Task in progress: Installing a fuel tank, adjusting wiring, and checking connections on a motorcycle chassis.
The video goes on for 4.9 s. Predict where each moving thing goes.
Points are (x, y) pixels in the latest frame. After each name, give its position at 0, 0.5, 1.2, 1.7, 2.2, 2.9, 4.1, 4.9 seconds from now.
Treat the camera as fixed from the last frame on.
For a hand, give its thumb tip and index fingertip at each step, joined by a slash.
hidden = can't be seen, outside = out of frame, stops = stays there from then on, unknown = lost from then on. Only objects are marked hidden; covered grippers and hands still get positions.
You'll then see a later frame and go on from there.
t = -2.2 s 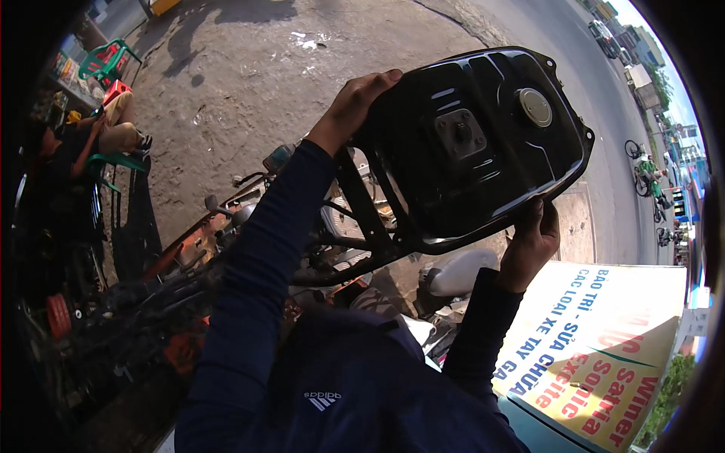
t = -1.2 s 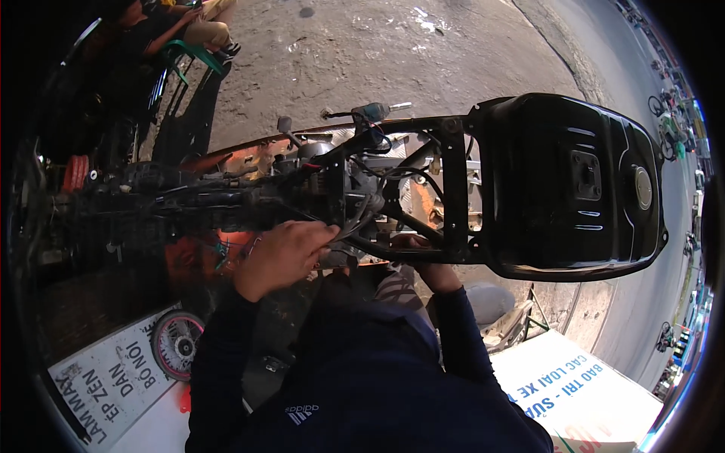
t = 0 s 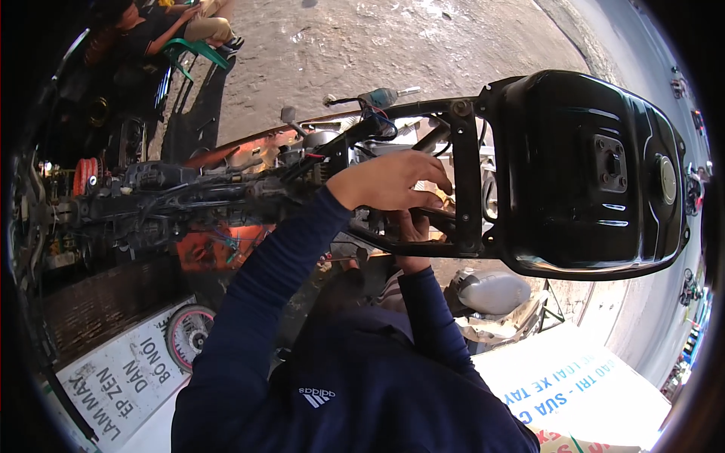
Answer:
black rubber hose: (428, 213) (402, 205) (395, 229) (390, 227) (381, 226) (331, 253) (305, 249) (283, 214)
left hand: (435, 210)/(443, 195) (377, 209)/(386, 201) (387, 245)/(394, 227) (359, 250)/(370, 247) (367, 240)/(374, 239) (313, 278)/(316, 282) (266, 268)/(263, 256) (260, 231)/(263, 232)
right hand: (400, 206)/(397, 194) (406, 211)/(396, 202) (378, 257)/(376, 236) (391, 299)/(387, 271) (420, 238)/(411, 209) (423, 252)/(419, 236) (335, 245)/(335, 245) (297, 224)/(304, 222)

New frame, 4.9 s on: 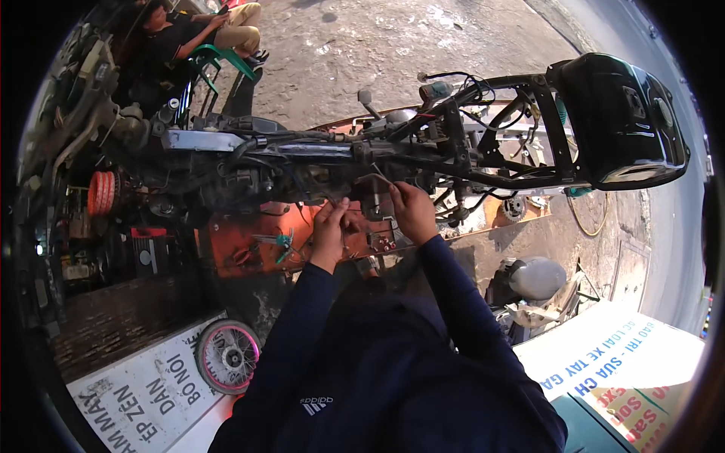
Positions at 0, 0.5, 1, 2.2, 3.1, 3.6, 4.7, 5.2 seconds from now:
black rubber hose: (376, 179) (355, 184) (354, 176) (385, 174) (428, 161) stops
left hand: (345, 201)/(347, 204) (332, 209)/(328, 196) (341, 185)/(336, 167) (332, 186)/(325, 171) (529, 84)/(529, 71) (535, 81)/(524, 70) stops
right hand: (393, 187)/(394, 188) (367, 191)/(374, 195) (368, 192)/(367, 186) (431, 182)/(438, 171) (563, 177)/(565, 173) (554, 178)/(556, 176) stops

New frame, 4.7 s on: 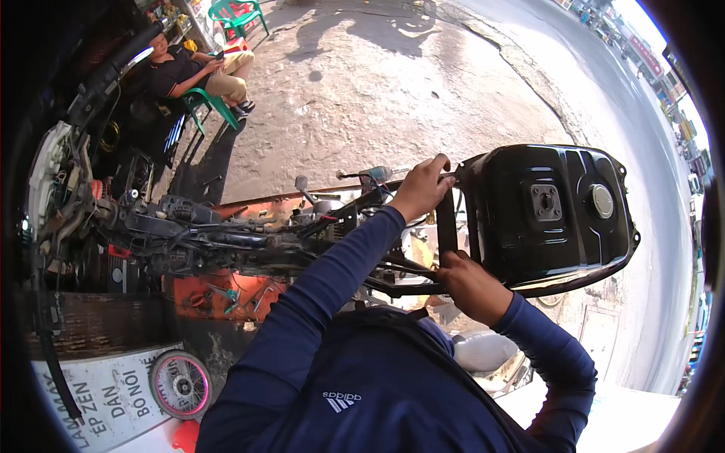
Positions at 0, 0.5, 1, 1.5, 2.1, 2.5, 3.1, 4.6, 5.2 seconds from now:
round dark rubber washer: (444, 176) (440, 178) (441, 181) (436, 182) (413, 258) hidden hidden (459, 203) (464, 206)
left hand: (452, 178)/(441, 173) (447, 180)/(438, 172) (447, 182)/(437, 177) (439, 182)/(435, 173) (408, 256)/(406, 254) (447, 297)/(452, 277) (442, 293)/(448, 274) (457, 202)/(463, 198) (465, 202)/(471, 203)
right hand: (450, 284)/(447, 283) (443, 286)/(444, 282) (437, 289)/(439, 285) (439, 291)/(439, 281) (450, 295)/(451, 291) (458, 289)/(457, 282) (456, 292)/(456, 285) (621, 190)/(622, 186) (621, 198)/(627, 190)

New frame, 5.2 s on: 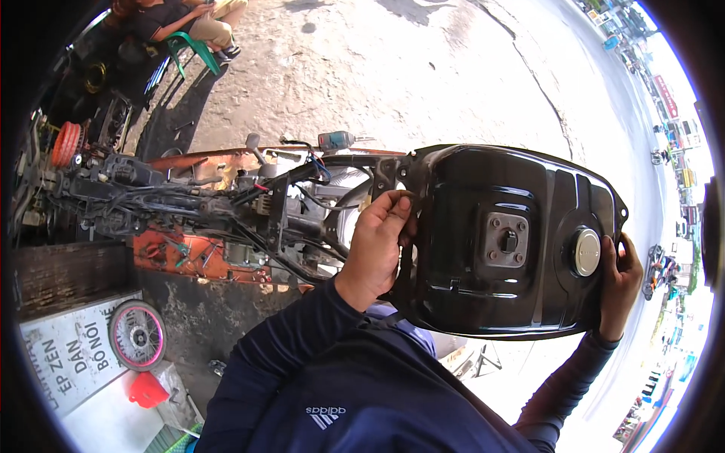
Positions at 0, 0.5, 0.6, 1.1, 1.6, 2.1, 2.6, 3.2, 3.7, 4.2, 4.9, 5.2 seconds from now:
black motorcycle fuel tank: (511, 240) (501, 233) (500, 232) (499, 235) (494, 237) (483, 232) (484, 233) (472, 235) stops
round dark rubber washer: (408, 200) (401, 194) (401, 193) (408, 195) (415, 204) (407, 205) (384, 249) hidden hidden hidden hidden hidden
left hand: (408, 197)/(417, 198) (399, 191)/(408, 189) (400, 191)/(410, 189) (407, 189)/(415, 191) (408, 196)/(426, 199) (399, 198)/(415, 198) (374, 244)/(388, 242) (420, 264)/(399, 212) (429, 267)/(406, 211) (434, 272)/(411, 216) (436, 269)/(416, 214) (435, 263)/(413, 209)
right hand: (610, 239)/(620, 231) (600, 226)/(608, 225) (599, 226)/(605, 224) (595, 231)/(601, 231) (590, 232)/(598, 235) (601, 240)/(614, 238) (397, 271)/(388, 237) (395, 157)/(387, 152) (401, 160)/(396, 161) (400, 167)/(400, 168) (405, 160)/(406, 158) (408, 162)/(405, 161)

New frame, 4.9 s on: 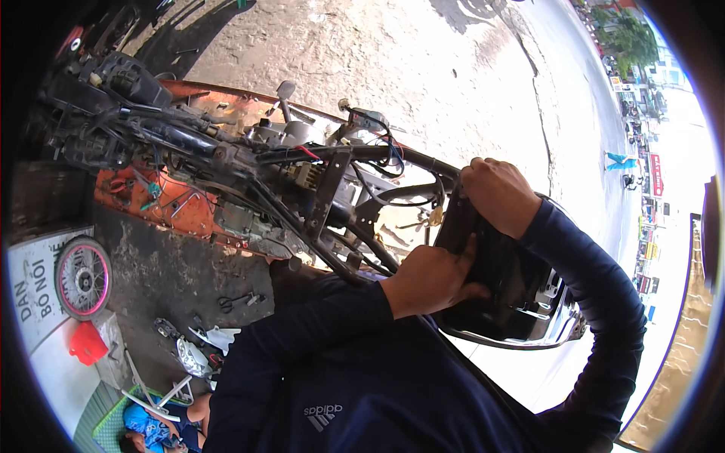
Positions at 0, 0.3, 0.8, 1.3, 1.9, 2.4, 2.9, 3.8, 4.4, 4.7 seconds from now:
black motorcycle fuel tank: (510, 274) (510, 275) (512, 277) (506, 277) (506, 277) (506, 277) (506, 277) (506, 277) (517, 268) (525, 277)
left hand: (480, 294)/(469, 237) (481, 288)/(469, 231) (482, 285)/(468, 230) (422, 242)/(429, 218) (420, 286)/(427, 271) (413, 302)/(432, 285) (412, 297)/(424, 285) (414, 303)/(424, 287) (412, 298)/(421, 293) (406, 291)/(413, 283)
right hand: (479, 185)/(478, 183) (482, 189)/(478, 186) (478, 187)/(478, 185) (474, 181)/(473, 180) (468, 187)/(468, 186) (462, 188)/(462, 183) (451, 180)/(450, 178) (455, 182)/(464, 179) (471, 325)/(500, 287) (478, 321)/(501, 288)

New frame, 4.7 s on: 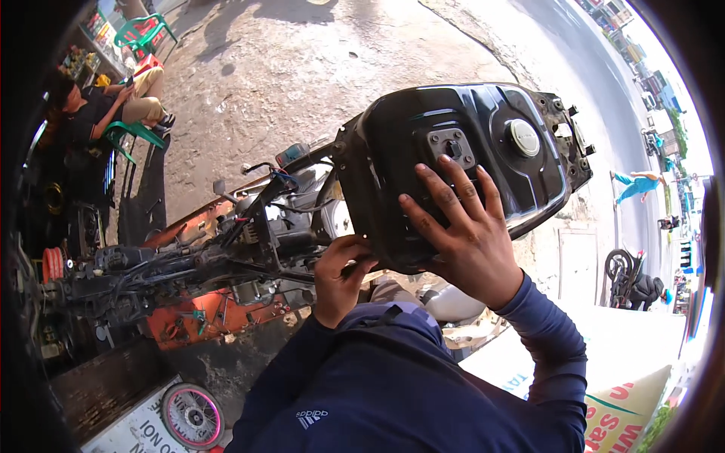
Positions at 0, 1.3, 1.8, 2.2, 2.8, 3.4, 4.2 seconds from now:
left hand: (371, 261)/(371, 251) (367, 263)/(371, 246) (338, 150)/(334, 145) (342, 154)/(342, 146) (342, 151)/(345, 145) (347, 153)/(346, 146) (341, 145)/(319, 122)
right hand: (427, 245)/(411, 203) (532, 227)/(522, 235) (538, 225)/(527, 227) (377, 313)/(379, 296) (372, 266)/(379, 262) (363, 268)/(372, 266) (337, 140)/(345, 139)

